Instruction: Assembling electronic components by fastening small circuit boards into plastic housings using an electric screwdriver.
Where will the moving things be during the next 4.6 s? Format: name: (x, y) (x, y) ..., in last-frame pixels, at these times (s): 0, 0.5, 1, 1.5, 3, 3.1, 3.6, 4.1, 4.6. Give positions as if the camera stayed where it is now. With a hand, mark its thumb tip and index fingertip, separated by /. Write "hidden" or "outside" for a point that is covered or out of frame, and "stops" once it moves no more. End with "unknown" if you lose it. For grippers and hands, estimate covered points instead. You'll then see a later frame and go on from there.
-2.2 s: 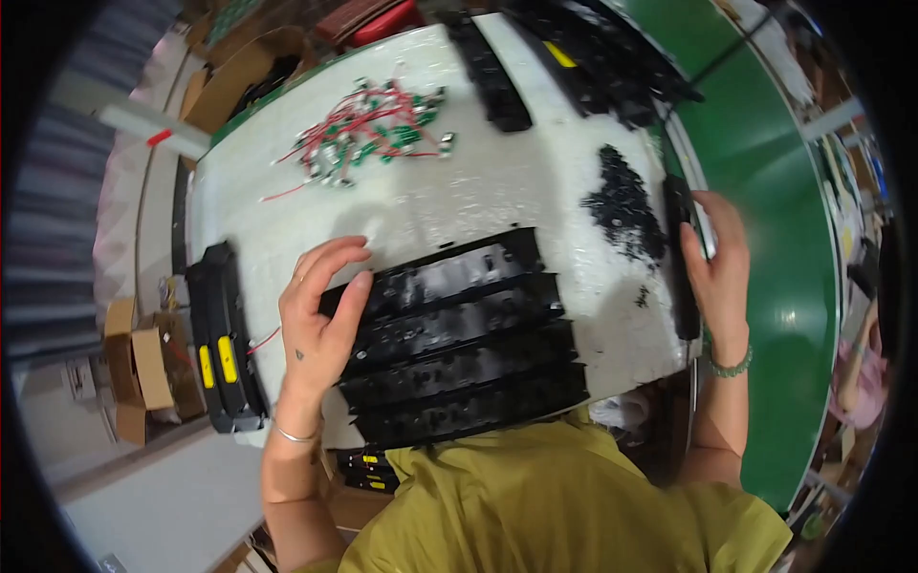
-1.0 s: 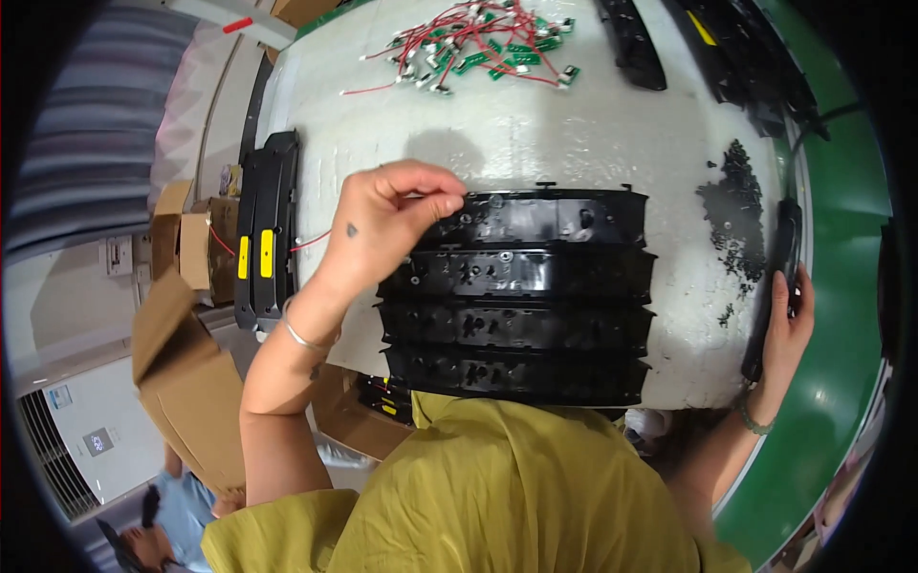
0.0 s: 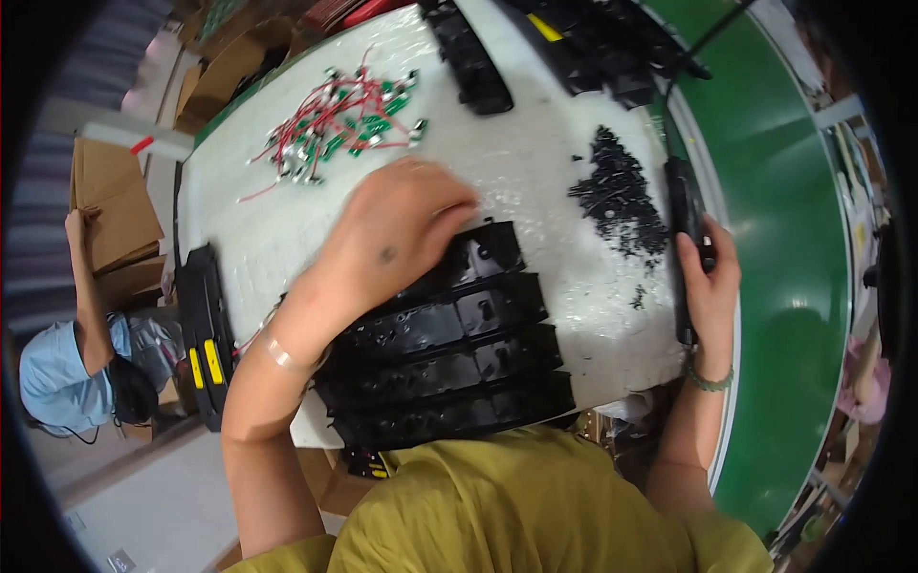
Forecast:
small black pin: hidden (548, 159) (385, 339) hidden hidden hidden hidden hidden hidden
small black pin: hidden hidden hidden hidden (344, 301) (339, 317) (410, 377) hidden hidden
left hand: (462, 212)/(464, 202) (543, 165)/(539, 149) (379, 350)/(374, 339) (385, 344)/(379, 334) (348, 308)/(346, 292) (342, 323)/(338, 307) (402, 392)/(400, 374) (399, 389)/(401, 377) (541, 221)/(543, 209)
right hand: (683, 237)/(701, 216) (684, 232)/(701, 211) (696, 225)/(715, 209) (702, 225)/(719, 207) (694, 224)/(710, 206) (695, 221)/(711, 203) (698, 222)/(716, 205) (697, 217)/(713, 203) (686, 232)/(704, 213)

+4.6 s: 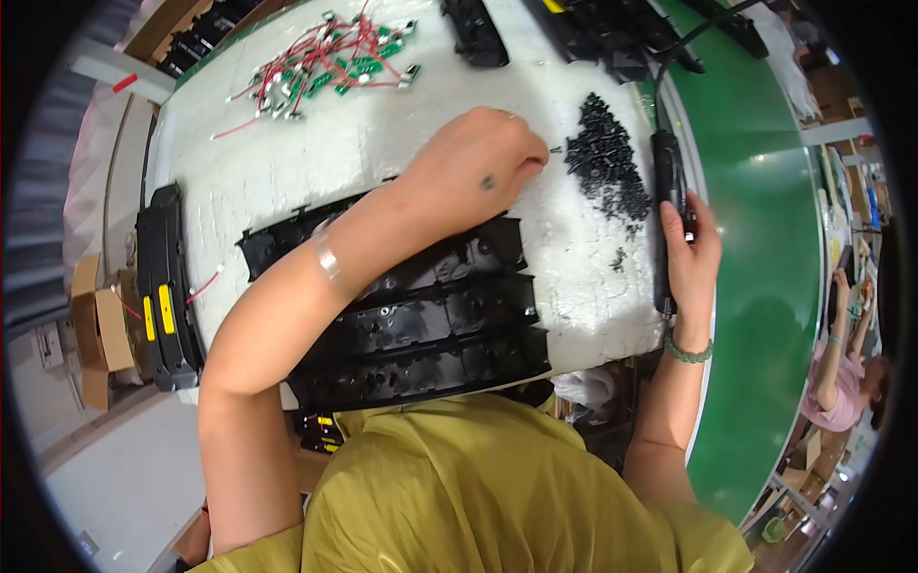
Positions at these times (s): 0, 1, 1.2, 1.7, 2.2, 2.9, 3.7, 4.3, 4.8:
black electric screwdriver: (670, 215) (670, 215) (670, 215) (694, 225) (760, 261) (797, 279) (814, 320) (777, 408) (790, 355)
small black pin: (555, 149) (393, 385) (393, 378) hidden hidden hidden hidden hidden hidden
left hand: (527, 171)/(531, 160) (381, 391)/(377, 382) (385, 386)/(382, 377) (384, 401)/(370, 377) (409, 404)/(389, 340) (614, 234)/(626, 209) (644, 241)/(636, 221) (628, 261)/(625, 242) (433, 71)/(420, 71)
right hand: (667, 207)/(684, 194) (680, 192)/(694, 185) (683, 189)/(695, 181) (691, 214)/(692, 200) (775, 234)/(782, 188) (828, 264)/(844, 218) unknown

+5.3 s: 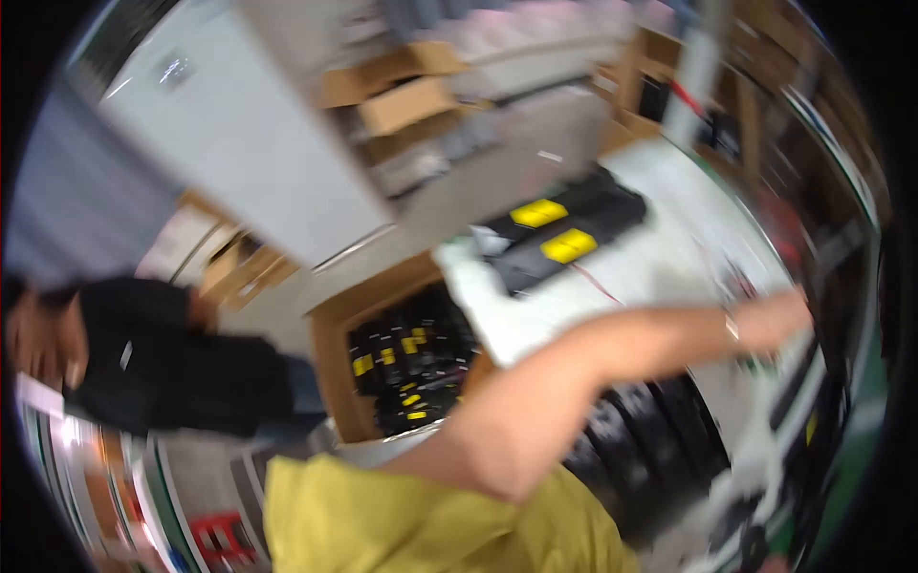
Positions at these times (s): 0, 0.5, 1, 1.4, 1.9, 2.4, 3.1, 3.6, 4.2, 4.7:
black electric screwdriver: outside outside outside outside outside (623, 568) (622, 545) (615, 545) (736, 563) (737, 568)
green circuit board with red wire: hidden (792, 341) (792, 337) (792, 381) (601, 472) hidden hidden hidden (594, 479) (598, 474)
left hand: (784, 348)/(793, 335) (774, 359)/(784, 353) (784, 363)/(785, 355) (785, 392)/(787, 382) (591, 471)/(614, 464) (577, 475)/(593, 477) (579, 481)/(599, 476) (582, 484)/(603, 480) (578, 476)/(593, 476) (585, 475)/(606, 467)

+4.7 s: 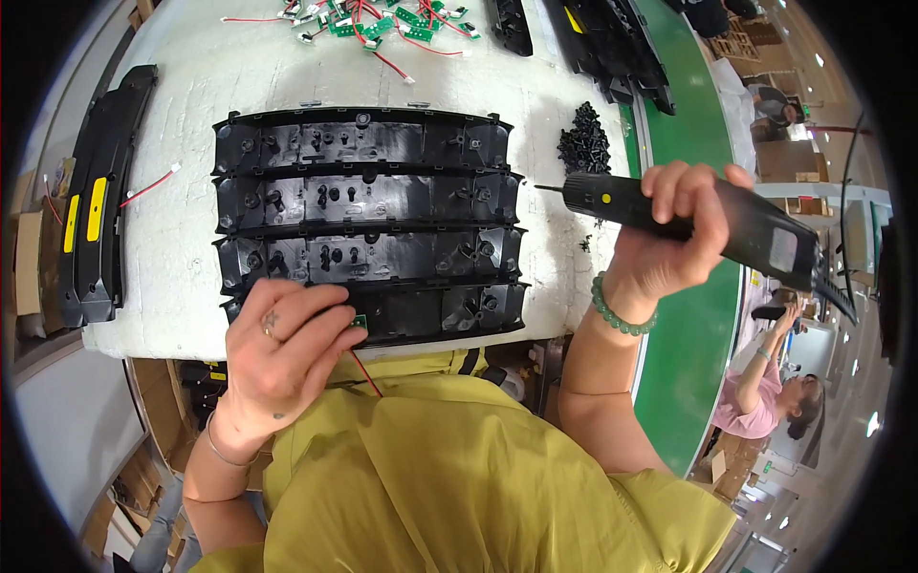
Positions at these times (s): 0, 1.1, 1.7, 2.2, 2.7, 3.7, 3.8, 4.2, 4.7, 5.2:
black electric screwdriver: (688, 218) (656, 361) (507, 458) (408, 461) (359, 463) (335, 461) (356, 449) (714, 232) (709, 250) (729, 282)
left hand: (351, 337)/(346, 312) (422, 295)/(420, 275) (374, 327)/(368, 308) (348, 334)/(333, 313) (348, 329)/(335, 312) (353, 330)/(338, 310) (348, 333)/(333, 312) (329, 336)/(309, 315) (349, 318)/(339, 298) (486, 260)/(500, 225)
right hand: (705, 190)/(726, 159) (740, 445)/(812, 364) (533, 561)/(620, 549) (426, 540)/(471, 520) (354, 525)/(403, 505) (325, 519)/(368, 517) (347, 529)/(392, 534) (724, 201)/(750, 169) (708, 220)/(725, 205) (756, 278)/(782, 248)

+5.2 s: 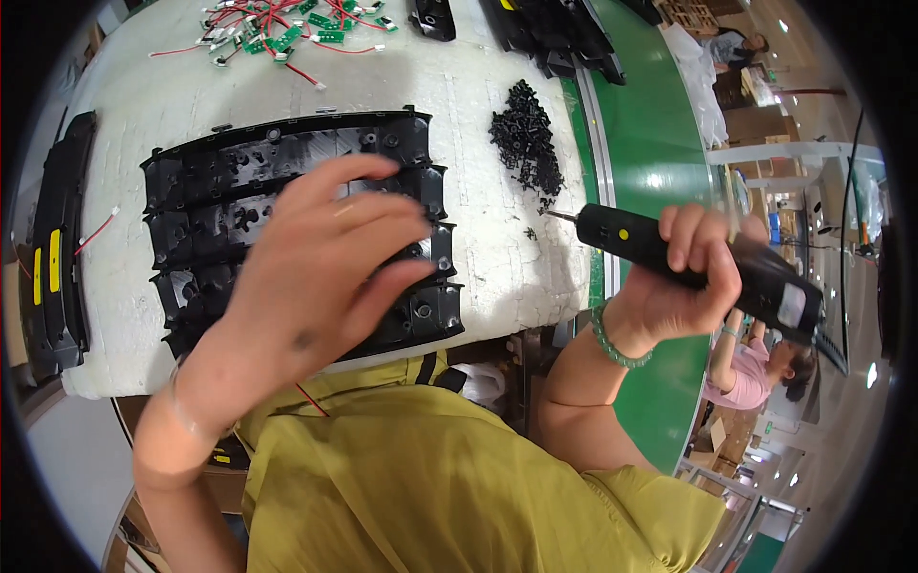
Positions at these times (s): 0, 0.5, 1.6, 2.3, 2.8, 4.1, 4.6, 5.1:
black electric screwdriver: (696, 261) (722, 309) (369, 507) (260, 514) (249, 498) (611, 363) (687, 304) (723, 327)
green circuit board with red wire: hidden hidden hidden hidden hidden hidden (243, 64) outside
left hand: (406, 268)/(414, 230) (539, 223)/(539, 210) (258, 334)/(248, 324) (277, 342)/(262, 338) (274, 336)/(261, 333) (221, 98)/(228, 65) (232, 75)/(249, 59) outside
right hand: (728, 253)/(757, 214) (766, 337)/(805, 302) outside (271, 572)/(288, 560) outside/(278, 568) (723, 463)/(824, 392) (733, 390)/(811, 286) (722, 374)/(794, 272)

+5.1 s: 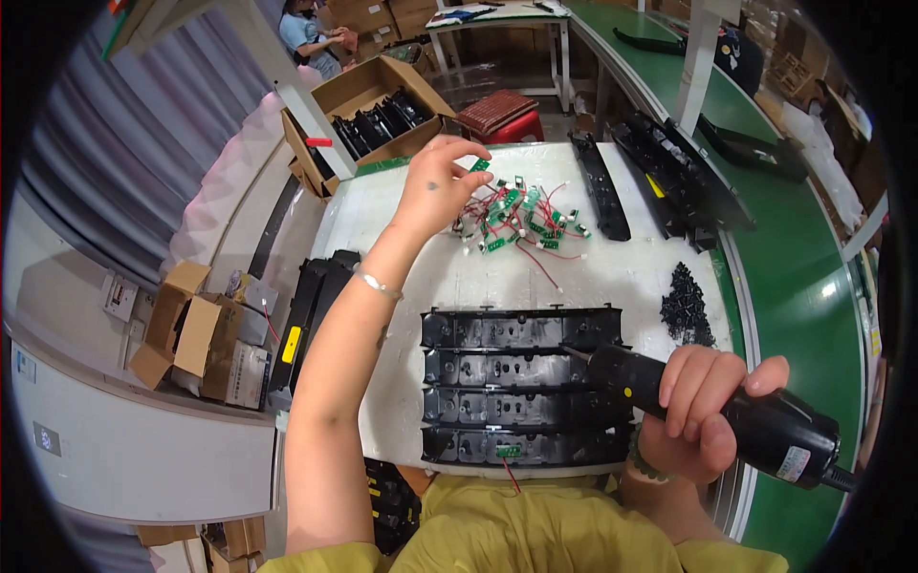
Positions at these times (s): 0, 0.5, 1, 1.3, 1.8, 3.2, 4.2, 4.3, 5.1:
black electric screwdriver: (710, 405) (698, 409) (670, 426) (654, 430) (566, 463) (516, 451) (753, 359) (754, 372) (654, 432)
green circuit board with red wire: (479, 166) (469, 187) (402, 206) (463, 364) (517, 407) hidden hidden hidden hidden
left hand: (486, 171)/(487, 155) (476, 186)/(475, 176) (400, 208)/(392, 201) (449, 365)/(450, 352) (512, 414)/(509, 400) (508, 416)/(511, 409) (517, 408)/(518, 393) (528, 406)/(529, 390) (548, 406)/(553, 395)
right hand: (709, 424)/(760, 373) (709, 435)/(761, 381) (693, 454)/(754, 395) (696, 469)/(738, 423) (570, 489)/(591, 451) (497, 481)/(530, 457) (748, 344)/(769, 313) (759, 356)/(778, 318) (690, 474)/(734, 418)

